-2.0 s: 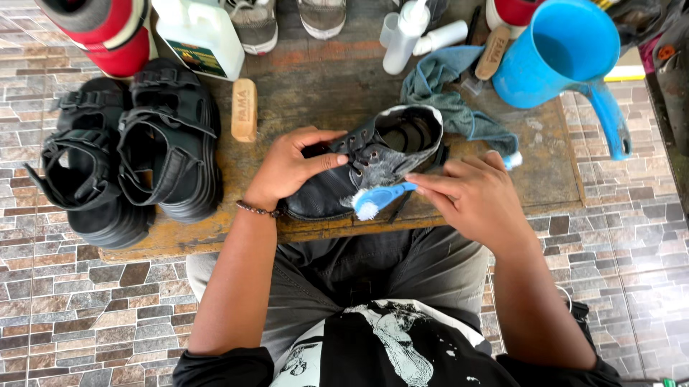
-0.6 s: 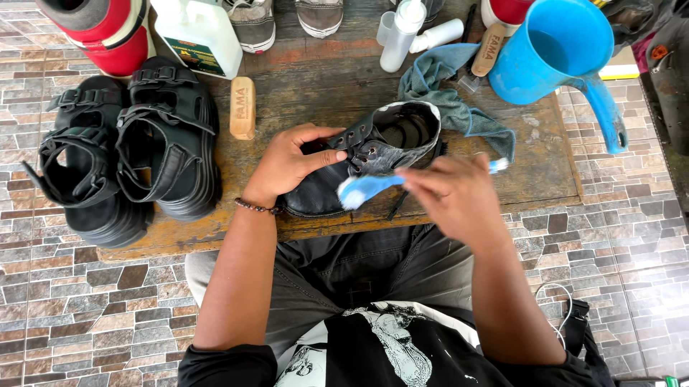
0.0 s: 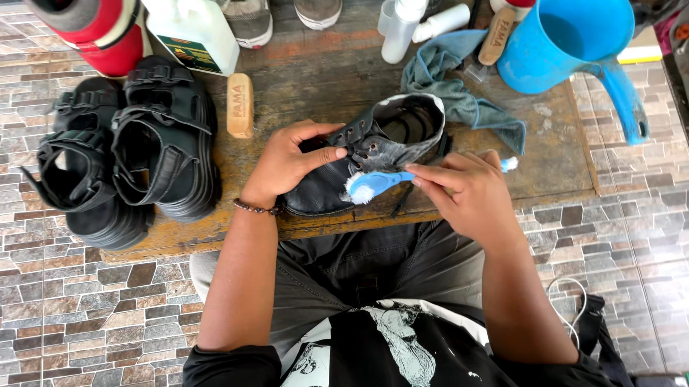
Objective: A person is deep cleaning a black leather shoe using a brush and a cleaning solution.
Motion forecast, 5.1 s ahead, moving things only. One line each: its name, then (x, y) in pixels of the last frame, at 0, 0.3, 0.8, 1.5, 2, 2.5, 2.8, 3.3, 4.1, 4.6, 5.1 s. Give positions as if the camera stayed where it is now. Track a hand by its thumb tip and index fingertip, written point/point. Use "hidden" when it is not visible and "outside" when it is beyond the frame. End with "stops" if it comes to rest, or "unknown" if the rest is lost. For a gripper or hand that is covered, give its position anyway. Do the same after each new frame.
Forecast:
blue long-handled scrub brush: (420, 175) (420, 173) (407, 182) (404, 187) (420, 182) (410, 187) (412, 184) (411, 186) (407, 185) (412, 184) (403, 184)
right hand: (415, 180)/(409, 173) (417, 180)/(408, 172) (409, 183)/(396, 177) (404, 189)/(395, 181) (411, 190)/(402, 184) (411, 186)/(400, 180) (410, 187)/(402, 179) (409, 183)/(399, 178) (405, 183)/(395, 177) (408, 181)/(397, 177) (402, 181)/(389, 174)

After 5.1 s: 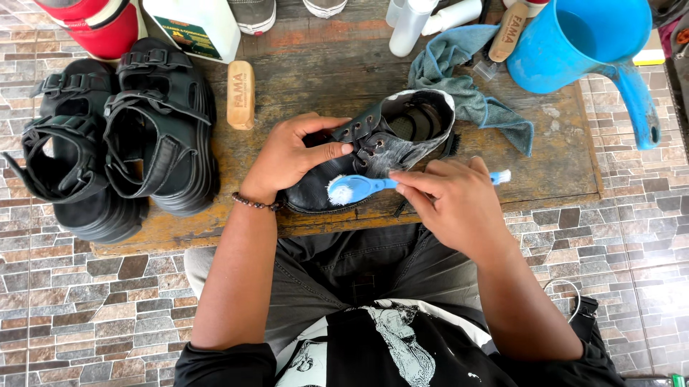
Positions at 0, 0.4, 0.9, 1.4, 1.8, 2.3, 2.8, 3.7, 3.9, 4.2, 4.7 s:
blue long-handled scrub brush: (409, 183) (422, 166) (425, 168) (427, 176) (425, 172) (427, 173) (417, 180) (434, 184) (437, 188) (440, 184) (446, 189)
left hand: (356, 145)/(351, 118) (353, 143)/(350, 116) (352, 144)/(349, 116) (353, 145)/(350, 117) (354, 146)/(351, 117) (351, 145)/(348, 117) (359, 178)/(354, 118) (355, 186)/(358, 119) (355, 186)/(358, 120) (356, 188)/(357, 120) (361, 195)/(356, 118)
right hand: (408, 179)/(395, 171) (415, 172)/(407, 163) (418, 172)/(409, 167) (417, 179)/(409, 174) (419, 174)/(412, 167) (421, 178)/(410, 171) (409, 181)/(403, 174) (465, 198)/(454, 177) (486, 200)/(469, 178) (504, 182)/(499, 165) (417, 191)/(397, 184)

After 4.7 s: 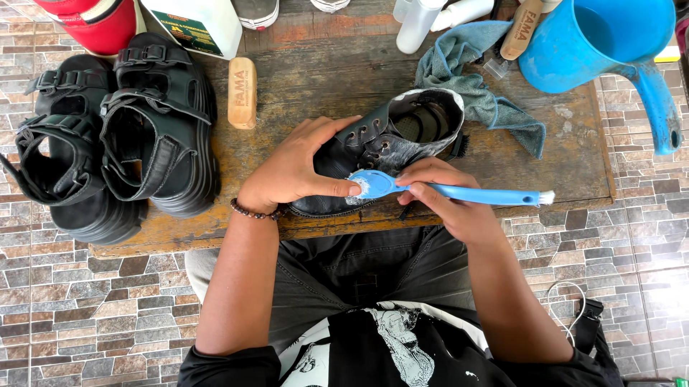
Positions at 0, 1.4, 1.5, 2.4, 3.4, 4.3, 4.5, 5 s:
blue long-handled scrub brush: (450, 192) (447, 194) (461, 186) (476, 184) (466, 187) (474, 185) (465, 190) (457, 189)
left hand: (363, 198)/(359, 117) (353, 148)/(361, 113) (351, 148)/(358, 113) (348, 146)/(355, 114) (353, 146)/(357, 112) stops
right hand: (420, 194)/(400, 186) (404, 183)/(396, 181) (408, 182)/(400, 182) (420, 173)/(409, 166) (412, 186)/(395, 179) (416, 180)/(400, 174) (412, 186)/(394, 179) (409, 182)/(392, 176)

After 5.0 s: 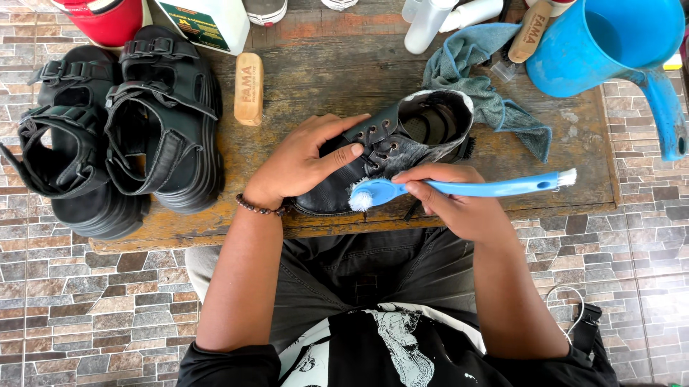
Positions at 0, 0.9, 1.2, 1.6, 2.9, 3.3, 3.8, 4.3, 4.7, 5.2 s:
blue long-handled scrub brush: (463, 189) (479, 186) (477, 188) (467, 190) (478, 185) (476, 186) (469, 188) (468, 191) (477, 186) (477, 186)
right hand: (415, 181)/(398, 175) (420, 184)/(403, 179) (419, 181)/(402, 175) (419, 184)/(403, 177) (428, 178)/(412, 171) (421, 187)/(405, 183) (421, 184)/(405, 182) (419, 182)/(401, 176) (417, 184)/(401, 180) (420, 183)/(404, 183)

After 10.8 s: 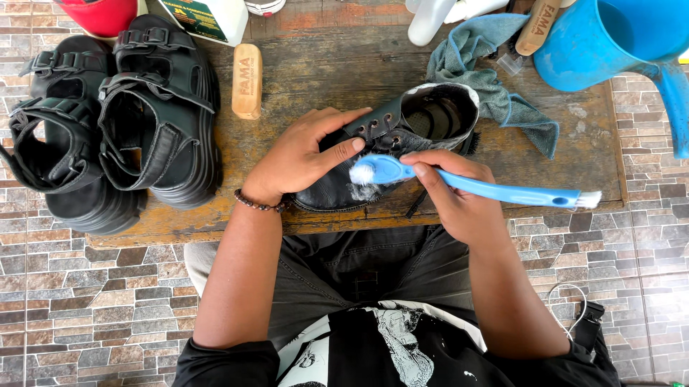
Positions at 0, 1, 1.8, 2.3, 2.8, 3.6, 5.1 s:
right hand: (416, 165)/(400, 161) (417, 165)/(400, 160) (424, 170)/(408, 167) (417, 173)/(401, 172) (413, 178)/(397, 181) (416, 180)/(401, 182) (412, 174)/(403, 173)

